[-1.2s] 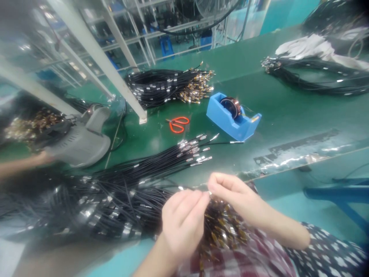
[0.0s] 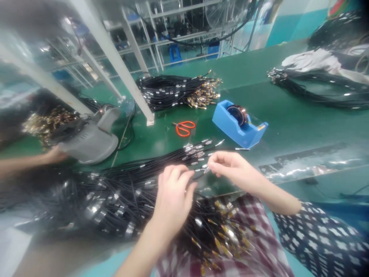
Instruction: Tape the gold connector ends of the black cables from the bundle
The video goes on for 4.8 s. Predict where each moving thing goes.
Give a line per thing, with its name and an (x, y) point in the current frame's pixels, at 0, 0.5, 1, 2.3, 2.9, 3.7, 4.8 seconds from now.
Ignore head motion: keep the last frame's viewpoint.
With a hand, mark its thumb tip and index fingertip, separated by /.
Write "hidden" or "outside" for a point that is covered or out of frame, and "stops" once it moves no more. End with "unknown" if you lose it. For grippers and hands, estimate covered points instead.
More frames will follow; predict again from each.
black cable with metal connector: hidden (189, 162) (199, 183) (200, 180) (200, 181) (201, 183) (198, 180)
piece of amber tape: hidden hidden hidden hidden (261, 128) (211, 188) (201, 183)
left hand: (194, 182)/(197, 175) (200, 203)/(212, 206) (204, 185)/(203, 190) (205, 188)/(203, 187) (206, 189)/(203, 188) (211, 191)/(209, 191) (203, 188)/(200, 176)
right hand: (206, 164)/(212, 171) (198, 167)/(190, 166) (194, 178)/(201, 184) (260, 125)/(261, 128) (261, 128)/(261, 133) (214, 185)/(216, 194) (200, 184)/(206, 190)

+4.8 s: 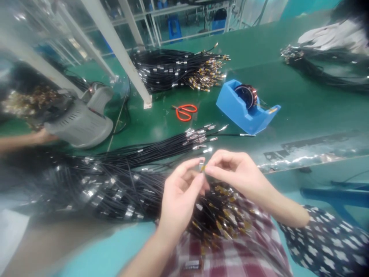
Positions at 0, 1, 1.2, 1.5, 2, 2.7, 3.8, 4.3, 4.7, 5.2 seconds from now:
black cable with metal connector: hidden hidden hidden hidden hidden hidden (208, 162) (192, 171) (193, 169) (193, 167)
left hand: (206, 174)/(203, 161) (200, 168)/(202, 163) (208, 174)/(199, 174) (204, 172)/(198, 173) (201, 169)/(202, 177) (203, 173)/(207, 182) (213, 172)/(216, 170) (176, 180)/(176, 177) (209, 184)/(205, 184) (197, 172)/(196, 182)
right hand: (204, 169)/(210, 175) (201, 167)/(208, 176) (203, 166)/(207, 175) (209, 160)/(200, 164) (199, 168)/(202, 172) (196, 170)/(202, 172) (216, 164)/(210, 161) (209, 155)/(213, 161) unknown

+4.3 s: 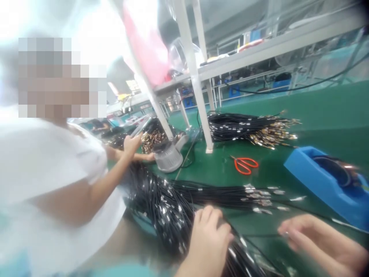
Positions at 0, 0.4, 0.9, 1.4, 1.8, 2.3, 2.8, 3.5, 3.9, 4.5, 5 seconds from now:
black cable with metal connector: (259, 235) (260, 234) (261, 231) (264, 236) (266, 237) (265, 239) (266, 240) (266, 236) (262, 235) (267, 240) (255, 224)
piece of amber tape: hidden hidden hidden hidden hidden hidden outside outside (294, 252) (282, 249) (271, 238)
left hand: (236, 236)/(236, 232) (282, 269)/(275, 264) (267, 240)/(264, 253) (271, 245)/(269, 257) (274, 247)/(271, 259) (270, 248)/(266, 265) (271, 249)/(266, 265) (273, 247)/(269, 262) (276, 249)/(275, 247) (280, 252)/(276, 260) (270, 238)/(262, 235)

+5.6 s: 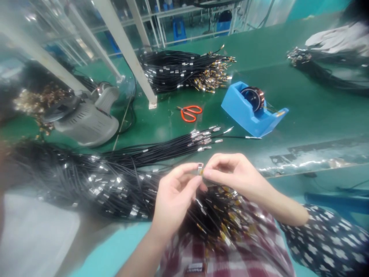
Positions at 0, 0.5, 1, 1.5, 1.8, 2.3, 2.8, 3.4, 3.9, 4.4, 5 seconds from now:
black cable with metal connector: (200, 169) (200, 169) (199, 169) (195, 167) (196, 169) (194, 181) hidden hidden hidden hidden hidden
black cable with metal connector: hidden hidden hidden hidden hidden hidden (200, 149) (201, 170) (197, 169) (198, 169) (193, 177)
left hand: (203, 175)/(201, 167) (203, 175)/(201, 168) (207, 178)/(198, 179) (201, 175)/(196, 180) (202, 174)/(199, 181) (203, 203)/(205, 209) (200, 172)/(205, 168) (198, 178)/(204, 177) (190, 177)/(193, 169) (202, 175)/(199, 184) (210, 187)/(210, 197)
right hand: (203, 173)/(206, 179) (201, 171)/(206, 179) (201, 171)/(205, 178) (199, 170)/(201, 175) (197, 170)/(200, 174) (196, 202)/(196, 198) (209, 145)/(207, 148) (205, 159)/(209, 167) (202, 155)/(207, 164) (281, 103)/(278, 110) (281, 107)/(279, 113)

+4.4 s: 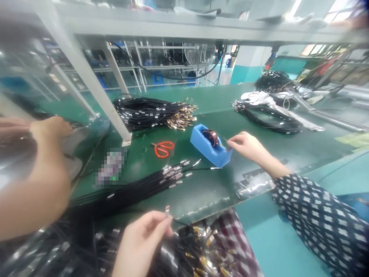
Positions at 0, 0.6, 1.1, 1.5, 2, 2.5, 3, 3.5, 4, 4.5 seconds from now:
black cable with metal connector: (168, 211) (162, 221) (168, 219) (166, 214) (164, 219) (151, 217) (160, 208) (161, 209) (161, 208) (158, 208)
piece of amber tape: hidden hidden (230, 150) (182, 207) (174, 218) (168, 219) (165, 215) (162, 212) stops
left hand: (171, 217)/(169, 229) (179, 230)/(180, 243) (173, 224)/(170, 242) (170, 220)/(170, 224) (173, 220)/(174, 226) (166, 216)/(164, 221) (163, 217)/(162, 207) (164, 218)/(165, 205) (162, 214)/(166, 208) (164, 215)/(158, 221)
right hand: (228, 143)/(228, 147) (229, 146)/(229, 150) (230, 151)/(232, 156) (184, 203)/(183, 212) (176, 213)/(178, 228) (169, 217)/(170, 216) (166, 213)/(168, 219) (161, 212)/(165, 218) (162, 213)/(165, 219) (166, 200)/(162, 207)

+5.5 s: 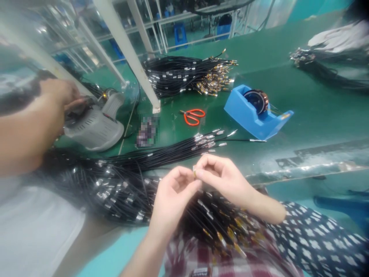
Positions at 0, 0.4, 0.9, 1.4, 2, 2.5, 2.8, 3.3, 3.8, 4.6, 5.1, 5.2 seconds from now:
black cable with metal connector: (195, 170) (196, 193) hidden hidden hidden hidden hidden hidden hidden hidden hidden hidden
black cable with metal connector: hidden hidden (203, 154) (206, 164) (203, 172) (206, 174) (206, 176) (210, 178) (214, 177) (210, 170) stops
piece of amber tape: hidden hidden hidden hidden hidden (285, 114) (284, 116) (230, 173) (221, 174) (213, 173) (211, 173) (210, 173)
left hand: (202, 180)/(197, 182) (202, 204)/(199, 210) (216, 210)/(221, 204) (201, 167)/(206, 173) (213, 177)/(209, 186) (212, 179)/(210, 188) (212, 180)/(210, 190) (217, 182)/(216, 179) (218, 179)/(216, 185) (215, 176)/(210, 170) stops
right hand: (194, 173)/(201, 178) (195, 206)/(195, 198) (209, 152)/(209, 154) (215, 159)/(215, 161) (278, 111)/(277, 116) (284, 116)/(286, 121) (283, 118)/(292, 125) (235, 165)/(230, 179) (225, 162)/(220, 177) (214, 174)/(218, 180) (212, 173)/(215, 178) (211, 173)/(214, 177)

